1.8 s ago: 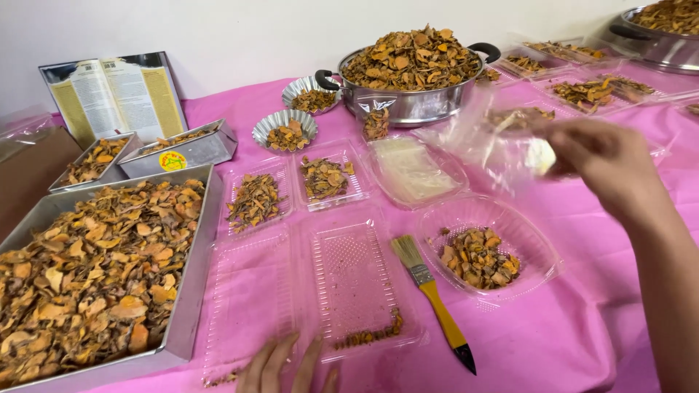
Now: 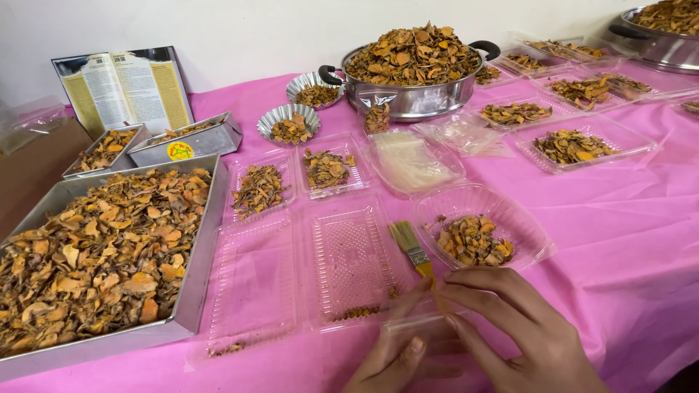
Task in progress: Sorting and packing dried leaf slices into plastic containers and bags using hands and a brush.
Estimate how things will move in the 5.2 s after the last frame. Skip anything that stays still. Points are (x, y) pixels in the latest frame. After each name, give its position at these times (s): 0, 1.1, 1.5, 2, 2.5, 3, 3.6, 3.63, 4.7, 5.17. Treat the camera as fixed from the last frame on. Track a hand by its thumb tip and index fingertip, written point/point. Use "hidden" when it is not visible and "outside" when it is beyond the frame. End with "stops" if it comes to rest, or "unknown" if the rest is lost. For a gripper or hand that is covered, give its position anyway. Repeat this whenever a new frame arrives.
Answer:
small clear zip bag: (424, 336) (432, 346) (433, 346) (430, 354) (429, 364) (438, 371) (444, 377) (444, 376) outside (457, 392)
left hand: (436, 315)/(424, 262) (426, 363)/(446, 300) (420, 359)/(444, 303) (430, 366)/(443, 308) (439, 371)/(448, 311) (446, 380)/(439, 319) (432, 333)/(433, 325) (441, 355)/(436, 328) outside (457, 392)/(464, 373)
right hand: (454, 320)/(439, 293) (448, 340)/(447, 339) (450, 347)/(439, 340) (453, 356)/(443, 358) (439, 370)/(439, 365) (464, 360)/(440, 367) (477, 382)/(461, 360) (479, 383)/(462, 360) outside outside

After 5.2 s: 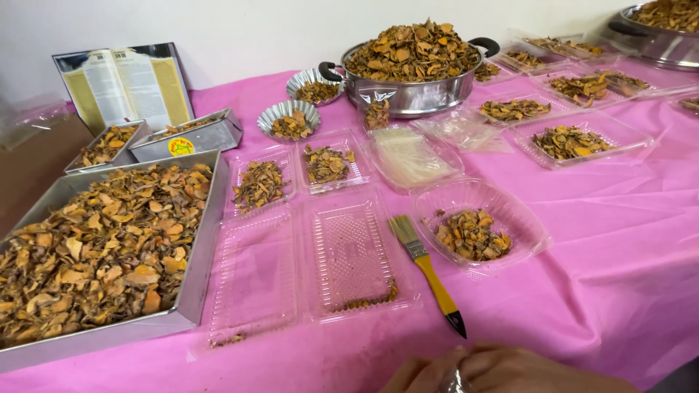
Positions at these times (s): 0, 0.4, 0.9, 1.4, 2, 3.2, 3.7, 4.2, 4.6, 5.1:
small clear zip bag: (457, 379) (462, 381) (470, 385) (459, 332) (463, 327) (448, 383) (443, 358) (433, 358) (449, 370) (448, 376)
right hand: outside (443, 346)/(361, 343) outside (544, 336)/(463, 304) (511, 339)/(451, 299) outside (490, 290)/(424, 319) outside/(463, 386) outside/(435, 367) outside/(418, 390)

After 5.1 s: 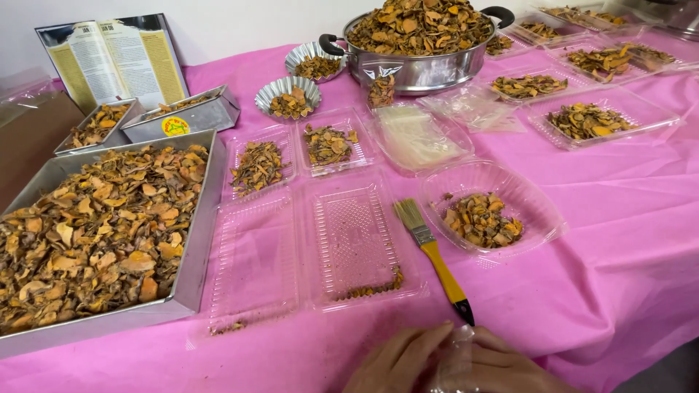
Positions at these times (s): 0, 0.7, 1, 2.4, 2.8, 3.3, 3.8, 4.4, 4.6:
small clear zip bag: (453, 362) (365, 358) (378, 271) (414, 226) (432, 212) (437, 199) (430, 198) (420, 196) (419, 197)
handful of dried orange slices: hidden hidden (476, 218) (504, 182) (485, 154) (468, 155) (453, 147) (445, 146) (444, 147)
left hand: (438, 373)/(447, 327) outside/(364, 302) (384, 283)/(377, 233) (424, 251)/(407, 196) (455, 237)/(422, 185) (467, 219)/(422, 169) (465, 213)/(420, 168) (455, 205)/(409, 159) (455, 205)/(408, 159)
right hand: (457, 383)/(421, 376) (489, 247)/(470, 199) (478, 249)/(462, 214) (488, 200)/(479, 191) (462, 166)/(464, 155) (451, 167)/(451, 154) (437, 158)/(432, 143) (432, 159)/(424, 140) (431, 157)/(420, 142)

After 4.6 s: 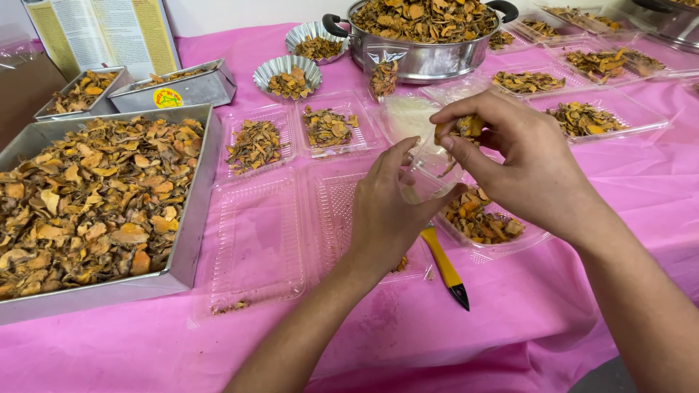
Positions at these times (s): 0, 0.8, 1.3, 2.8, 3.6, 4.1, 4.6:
small clear zip bag: (427, 180) (428, 179) (428, 178) (413, 178) (410, 197) (412, 202) (432, 191)
handful of dried orange slices: (459, 129) (448, 139) hidden hidden (403, 234) (402, 241) hidden
handful of dried orange slices: hidden hidden hidden hidden hidden (467, 201) (483, 178)
left hand: (463, 189)/(417, 141) (465, 193)/(421, 139) (462, 192)/(420, 139) (445, 202)/(418, 127) (443, 202)/(420, 137) (449, 208)/(429, 149) (456, 220)/(429, 152)
right hand: (445, 138)/(435, 122) (449, 132)/(425, 123) (441, 127)/(421, 123) (490, 220)/(483, 213) (470, 226)/(465, 184) (466, 219)/(462, 207) (485, 181)/(478, 169)

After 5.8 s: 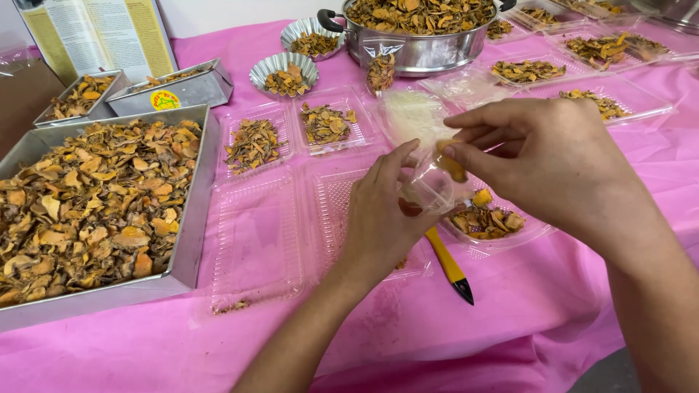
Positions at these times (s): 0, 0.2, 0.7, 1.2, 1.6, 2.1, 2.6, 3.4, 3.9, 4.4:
small clear zip bag: (428, 193) (424, 192) (399, 196) (402, 187) (406, 183) (403, 184) (405, 186) (423, 196) (422, 199) (419, 194)
handful of dried orange slices: (451, 158) (435, 183) hidden hidden hidden hidden hidden hidden hidden hidden
handful of dried orange slices: hidden hidden hidden hidden (485, 190) (489, 194) (490, 195) (468, 152) (459, 127) (434, 143)
left hand: (452, 204)/(418, 144) (457, 208)/(418, 145) (437, 190)/(405, 136) (439, 195)/(396, 140) (439, 201)/(399, 138) (440, 199)/(398, 140) (442, 203)/(404, 145) (456, 222)/(418, 148) (459, 218)/(425, 150) (455, 213)/(420, 145)
right hand: (450, 151)/(445, 136) (459, 147)/(451, 131) (478, 197)/(483, 176) (472, 225)/(457, 198) (478, 207)/(466, 195) (485, 204)/(470, 196) (484, 205)/(476, 199) (469, 147)/(460, 149) (445, 125)/(441, 123) (442, 138)/(430, 135)

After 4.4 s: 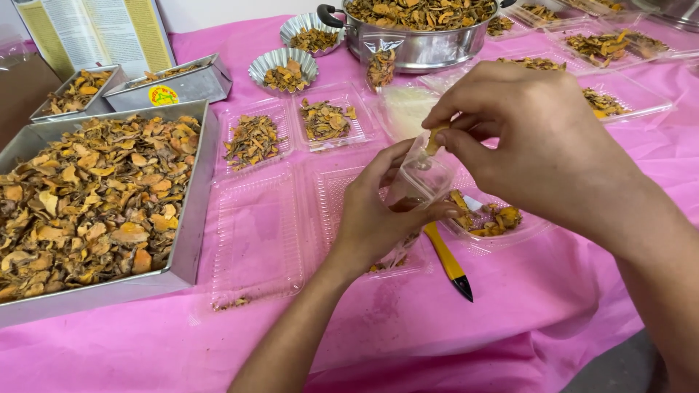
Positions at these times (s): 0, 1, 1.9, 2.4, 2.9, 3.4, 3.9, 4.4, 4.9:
small clear zip bag: (419, 191) (407, 188) (409, 190) (408, 190) (406, 191) (406, 190) (405, 191) (402, 191) (411, 193)
handful of dried orange slices: hidden hidden hidden hidden hidden (444, 209) (450, 193) (454, 184) (470, 125)
left hand: (455, 210)/(420, 142) (432, 193)/(408, 137) (436, 198)/(408, 139) (437, 197)/(408, 140) (434, 198)/(405, 140) (436, 198)/(405, 140) (434, 198)/(403, 141) (431, 199)/(401, 141) (433, 204)/(398, 141)
right hand: (444, 134)/(431, 131) (516, 225)/(499, 194) (471, 208)/(472, 206) (463, 207)/(454, 199) (451, 216)/(436, 191) (448, 222)/(441, 210) (445, 202)/(439, 191) (452, 188)/(445, 188) (451, 137)/(458, 106)

